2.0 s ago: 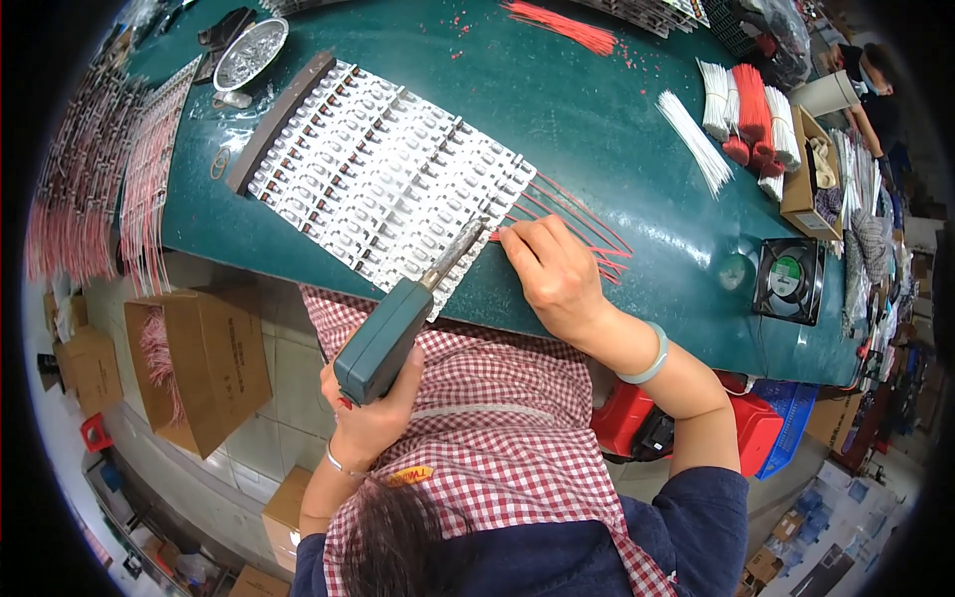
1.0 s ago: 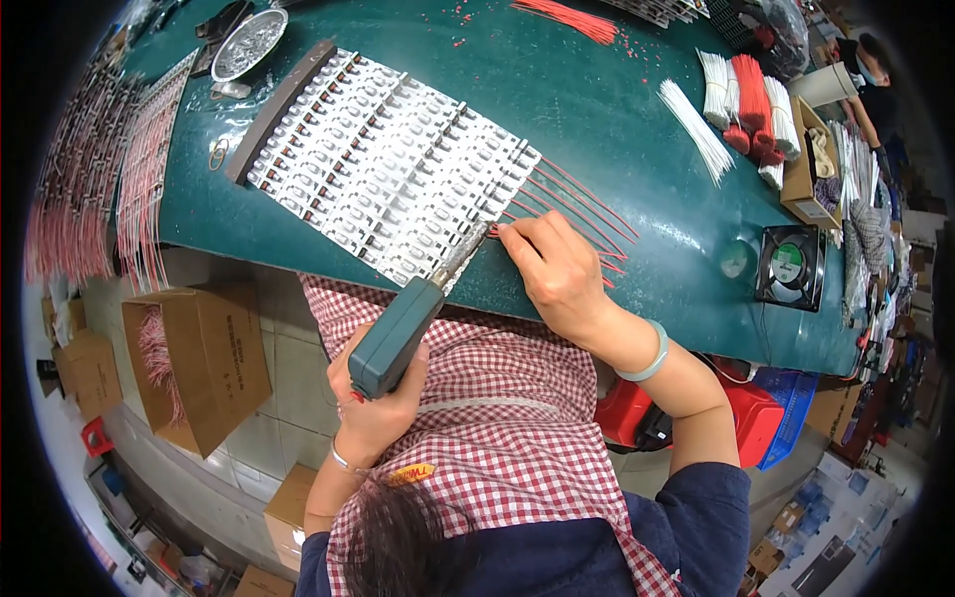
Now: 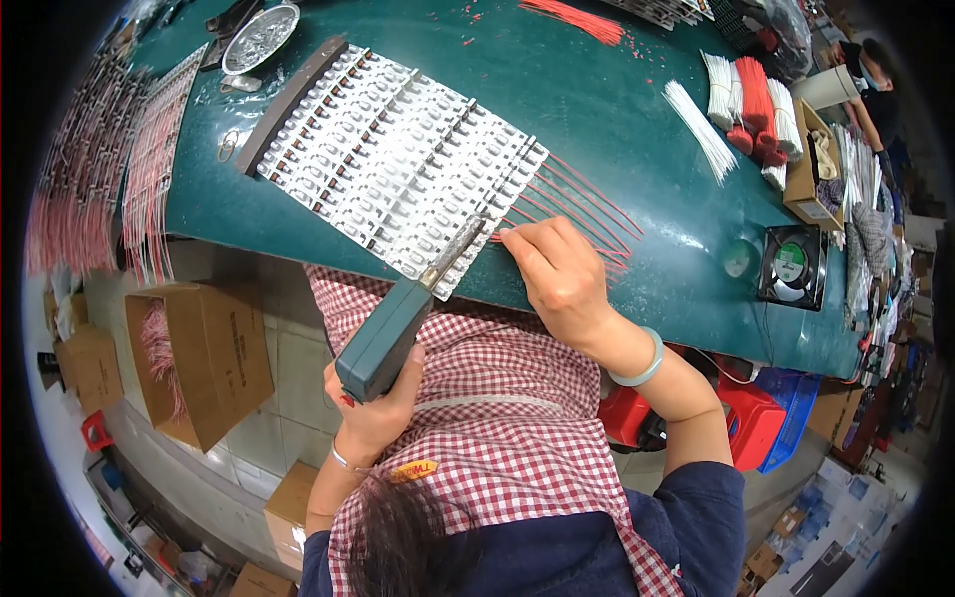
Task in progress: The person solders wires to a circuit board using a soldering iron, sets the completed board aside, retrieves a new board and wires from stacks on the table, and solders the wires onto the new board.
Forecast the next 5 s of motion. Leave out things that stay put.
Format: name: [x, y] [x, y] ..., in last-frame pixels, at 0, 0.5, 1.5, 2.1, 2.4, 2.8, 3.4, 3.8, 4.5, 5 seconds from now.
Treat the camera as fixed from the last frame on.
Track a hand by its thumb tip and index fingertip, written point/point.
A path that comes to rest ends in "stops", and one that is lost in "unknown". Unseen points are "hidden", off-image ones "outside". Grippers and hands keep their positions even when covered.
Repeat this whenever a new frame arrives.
green soldering gun: [388, 334] [398, 336] [403, 337] [322, 302] [106, 257] [190, 157] [365, 313] [389, 333] [377, 343] [353, 344]
small bunch of red wires: [612, 264] [605, 270] [604, 277] [600, 275] [605, 281] [587, 282] [611, 276] [603, 283] [603, 287] [605, 291]
left hand: [420, 355]/[403, 343] [415, 354]/[404, 343] [421, 358]/[409, 344] [363, 320]/[344, 304] [160, 224]/[137, 209] [217, 162]/[225, 159] [398, 340]/[382, 310] [421, 354]/[410, 345] [410, 361]/[398, 348] [391, 364]/[372, 339]
right hand: [522, 253]/[510, 232] [520, 253]/[508, 233] [519, 253]/[509, 234] [516, 260]/[507, 232] [523, 262]/[517, 234] [501, 270]/[502, 245] [522, 253]/[516, 232] stops

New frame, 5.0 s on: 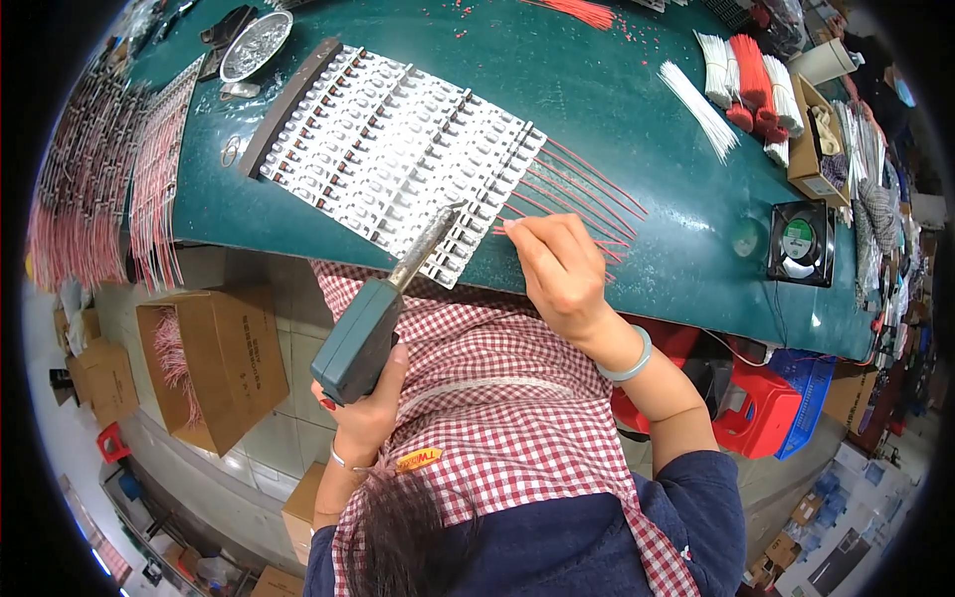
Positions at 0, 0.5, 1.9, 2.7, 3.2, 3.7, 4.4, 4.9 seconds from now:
green soldering gun: [361, 336] [385, 339] [380, 358] [376, 364] [375, 367] [385, 368] [387, 367] [356, 373]
small bunch of red wires: [607, 273] [601, 277] [595, 282] [590, 289] [588, 307] stops
left hand: [399, 353]/[380, 330] [417, 358]/[401, 351] [413, 372]/[398, 362] [409, 376]/[392, 356] [409, 378]/[393, 367] [412, 380]/[399, 368] [412, 378]/[400, 364] [394, 384]/[380, 365]
right hand: [521, 240]/[515, 223] [514, 248]/[503, 231] [508, 267]/[500, 242] [509, 260]/[496, 243] [500, 263]/[490, 251] [492, 263]/[490, 256] stops

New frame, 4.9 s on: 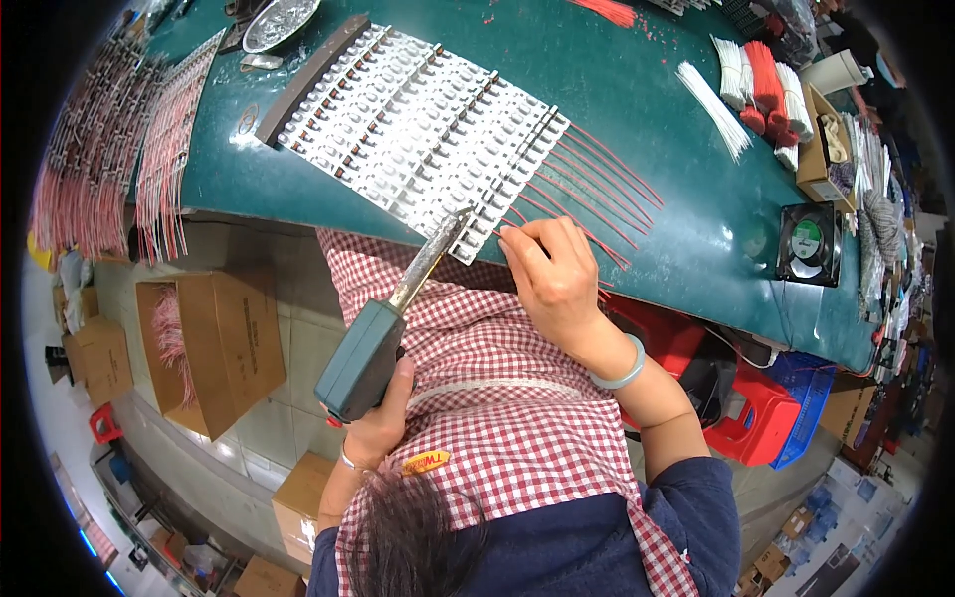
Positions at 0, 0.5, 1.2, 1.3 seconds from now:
green soldering gun: [364, 352] [308, 285] [257, 169] [257, 169]
small bunch of red wires: [603, 293] [553, 265] stops
left hand: [403, 366]/[390, 345] [351, 304]/[343, 275] [282, 182]/[272, 159] [282, 183]/[273, 160]
right hand: [510, 246]/[511, 233] [517, 198]/[506, 164] [521, 213]/[503, 180] [522, 214]/[504, 181]

